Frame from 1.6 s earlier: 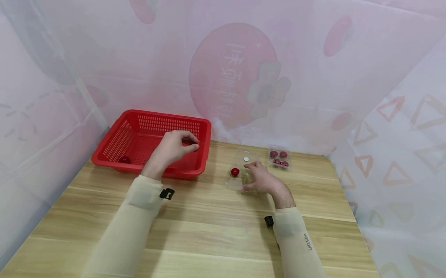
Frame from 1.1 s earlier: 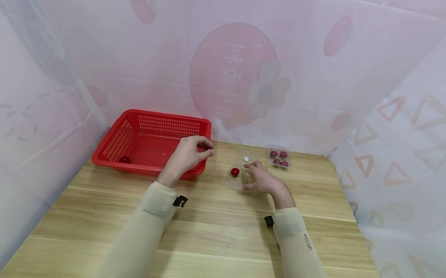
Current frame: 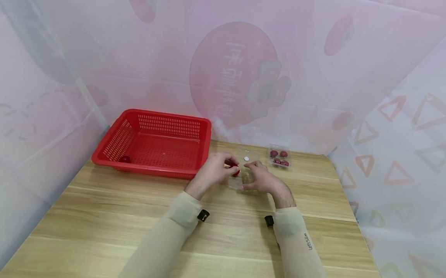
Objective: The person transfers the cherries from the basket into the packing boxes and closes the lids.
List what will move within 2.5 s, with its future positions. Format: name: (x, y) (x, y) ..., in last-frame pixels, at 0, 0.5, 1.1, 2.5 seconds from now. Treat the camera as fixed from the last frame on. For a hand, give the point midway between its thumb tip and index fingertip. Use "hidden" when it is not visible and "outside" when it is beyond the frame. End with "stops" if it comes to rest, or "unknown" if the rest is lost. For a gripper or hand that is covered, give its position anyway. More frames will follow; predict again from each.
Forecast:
red cherry: (231, 164) (238, 172) (239, 177) (239, 182)
left hand: (233, 167) (238, 174) (240, 179) unknown

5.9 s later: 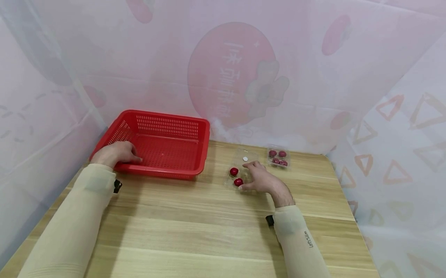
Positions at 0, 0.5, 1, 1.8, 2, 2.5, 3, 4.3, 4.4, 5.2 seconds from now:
red cherry: hidden hidden (150, 152) (173, 152) (179, 152) (193, 153) (210, 157) (236, 168) (236, 170) (242, 177)
left hand: (133, 160) (135, 161) (149, 157) (174, 156) (180, 157) (194, 157) (210, 161) (233, 172) stops

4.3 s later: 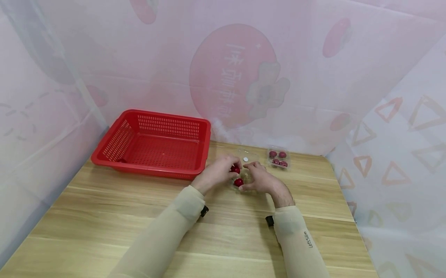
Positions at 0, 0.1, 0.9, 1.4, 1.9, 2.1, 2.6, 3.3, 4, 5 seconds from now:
red cherry: (236, 168) (237, 170) (242, 177) stops
left hand: (234, 172) (234, 173) (236, 171) (230, 165) (215, 153) (208, 152) (188, 152) (156, 151) (136, 152) (129, 157)

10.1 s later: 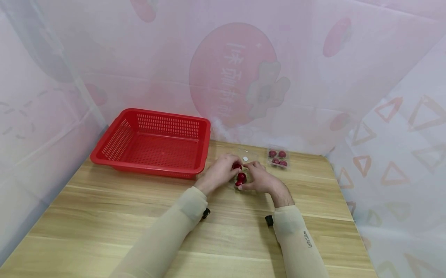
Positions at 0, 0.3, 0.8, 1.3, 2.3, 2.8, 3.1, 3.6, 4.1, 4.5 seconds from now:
red cherry: (237, 165) (236, 168) (238, 179) stops
left hand: (235, 168) (235, 169) (232, 168) (226, 178) (221, 187) stops
right hand: (235, 174) (235, 175) (235, 175) (235, 178) (239, 169) (250, 158) stops

